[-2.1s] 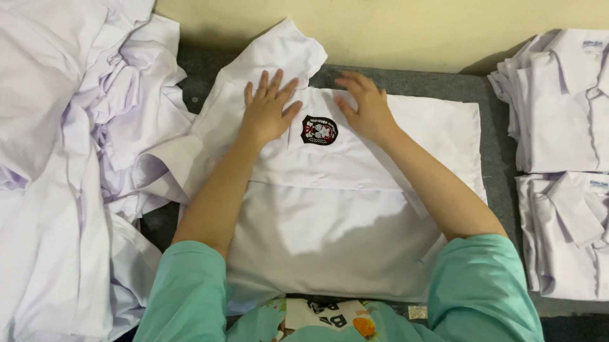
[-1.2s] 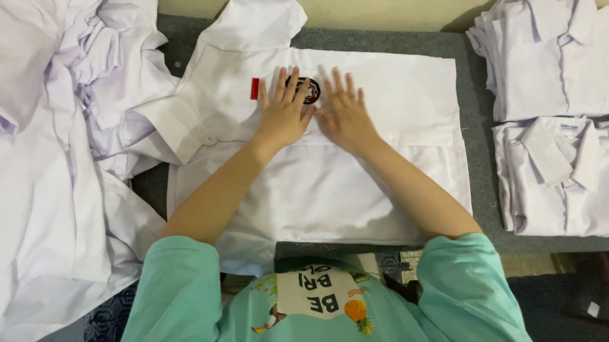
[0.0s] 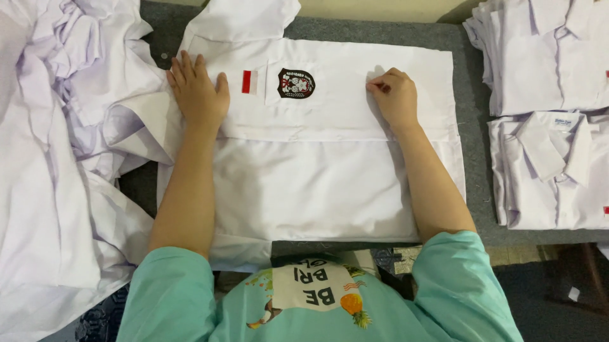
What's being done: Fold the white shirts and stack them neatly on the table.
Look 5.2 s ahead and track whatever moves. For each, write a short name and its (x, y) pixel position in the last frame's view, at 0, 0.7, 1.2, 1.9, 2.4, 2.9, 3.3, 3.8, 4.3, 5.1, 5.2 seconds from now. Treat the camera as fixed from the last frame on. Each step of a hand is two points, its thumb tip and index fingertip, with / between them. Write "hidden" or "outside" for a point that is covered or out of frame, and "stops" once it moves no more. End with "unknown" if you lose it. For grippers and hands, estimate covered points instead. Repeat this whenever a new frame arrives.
left hand: (220, 75)/(199, 57) (220, 76)/(199, 57) (220, 75)/(200, 56) (202, 67)/(174, 48) (185, 67)/(173, 56) (276, 77)/(252, 46) (282, 85)/(254, 50) (271, 81)/(260, 57) (269, 81)/(259, 57) (227, 57)/(201, 34) (228, 56)/(202, 33)
right hand: (369, 86)/(370, 87) (353, 141)/(349, 136) (381, 124)/(380, 125) (451, 80)/(461, 94) (455, 70)/(458, 80) (342, 82)/(338, 64) (359, 42)/(369, 26) (275, 70)/(272, 65) (317, 28)/(313, 28) (294, 72)/(289, 47) (334, 61)/(333, 39)

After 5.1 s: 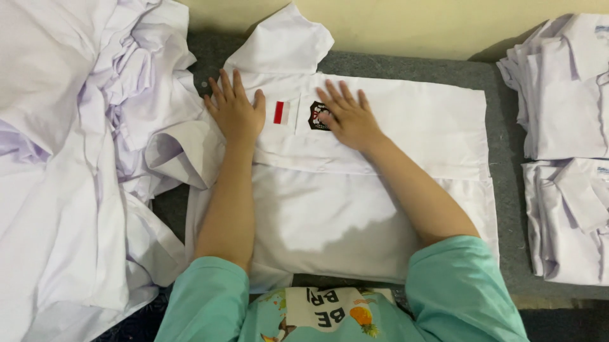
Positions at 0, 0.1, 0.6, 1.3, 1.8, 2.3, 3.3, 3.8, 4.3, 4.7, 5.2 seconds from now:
left hand: (257, 93)/(234, 71) (258, 92)/(235, 70) (264, 89)/(252, 75) (303, 95)/(288, 74) (246, 88)/(221, 71) (229, 90)/(220, 75) (266, 95)/(251, 71) (242, 64)/(218, 62) (213, 50)/(212, 55) (251, 80)/(249, 78) (207, 51)/(204, 58)
right hand: (322, 113)/(318, 88) (362, 103)/(362, 81) (422, 97)/(440, 70) (473, 92)/(488, 79) (424, 101)/(434, 83) (352, 137)/(356, 105) (437, 107)/(453, 91) (437, 106)/(454, 89) stops

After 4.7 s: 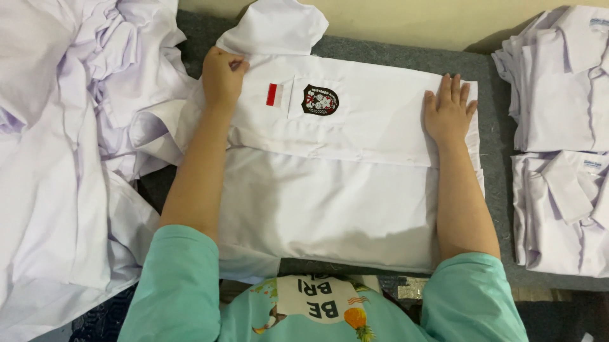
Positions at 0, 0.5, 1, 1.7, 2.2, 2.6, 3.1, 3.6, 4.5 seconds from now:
left hand: (246, 62)/(243, 59) (201, 30)/(198, 37) (269, 61)/(279, 53) (240, 32)/(244, 34) (236, 31)/(226, 20) (226, 25)/(227, 29) (331, 117)/(328, 89) (275, 136)/(256, 107) (197, 207)/(170, 187)
right hand: (432, 91)/(448, 75) (430, 92)/(448, 75) (429, 92)/(447, 76) (429, 94)/(448, 78) (428, 94)/(447, 78) (430, 96)/(447, 80) (334, 121)/(338, 96) (409, 138)/(430, 121) (459, 227)/(480, 209)

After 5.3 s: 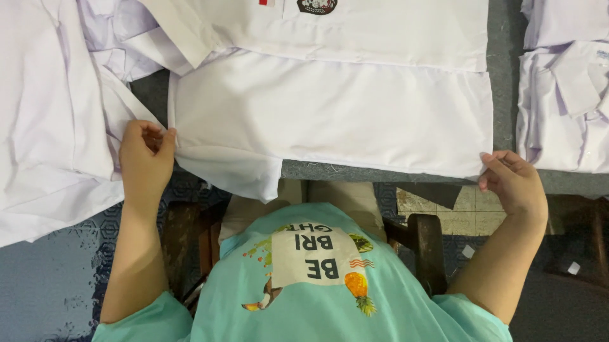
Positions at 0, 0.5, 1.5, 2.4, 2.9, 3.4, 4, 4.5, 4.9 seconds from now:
left hand: (172, 131)/(162, 133) (176, 141)/(174, 150) (192, 161)/(189, 173) (215, 76)/(206, 57) (206, 48)/(178, 34) (188, 52)/(160, 33) (244, 94)/(213, 62) (215, 121)/(186, 99) (184, 148)/(170, 154)
right hand: (482, 157)/(488, 160) (479, 174)/(484, 177) (489, 141)/(492, 142) (483, 81)/(488, 86) (483, 80)/(486, 86) (484, 78)/(485, 88) (482, 85)/(485, 91) (474, 137)/(483, 137) (468, 164)/(477, 180)

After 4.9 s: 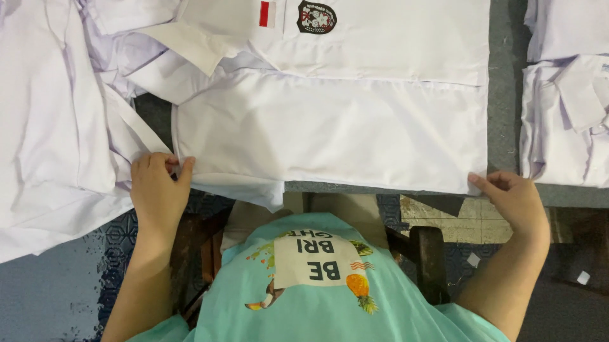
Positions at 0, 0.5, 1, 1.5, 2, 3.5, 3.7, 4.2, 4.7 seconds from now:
white shirt with badge and red flag patch: (321, 78) (317, 77) (317, 78) (320, 80) (323, 78) (321, 83) (321, 83) (316, 90) (314, 96)
left hand: (188, 162)/(174, 168) (171, 163)/(172, 169) (190, 180)/(173, 170) (183, 154)/(167, 142) (241, 69)/(248, 43) (219, 78)/(219, 71) (228, 83)/(226, 76) (411, 102)/(416, 66) (416, 124)/(430, 94)
right hand: (471, 177)/(480, 193) (473, 188)/(469, 192) (470, 192)/(465, 198) (501, 174)/(495, 177) (472, 100)/(471, 88) (479, 94)/(478, 93) (481, 84)/(486, 81) outside/(499, 14) (473, 1)/(477, 6)

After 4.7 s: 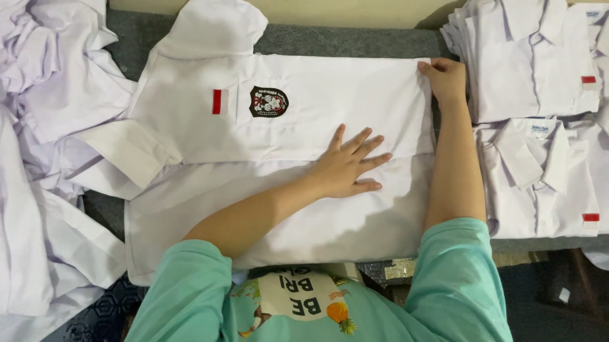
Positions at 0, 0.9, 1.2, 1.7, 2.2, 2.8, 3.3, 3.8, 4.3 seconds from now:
left hand: (380, 186)/(390, 156) (202, 98)/(185, 74) (254, 115)/(238, 89) (262, 176)/(255, 144) (233, 232)/(224, 196) (146, 190)/(133, 191) (127, 181)/(109, 185) (137, 204)/(122, 204) (122, 208)/(117, 208)
right hand: (420, 64)/(424, 68) (401, 131)/(420, 109) (368, 126)/(389, 101) (319, 175)/(333, 143) (353, 209)/(364, 181) (436, 190)/(448, 179) (440, 164)/(445, 172) (444, 179)/(451, 185) (442, 181)/(447, 191)

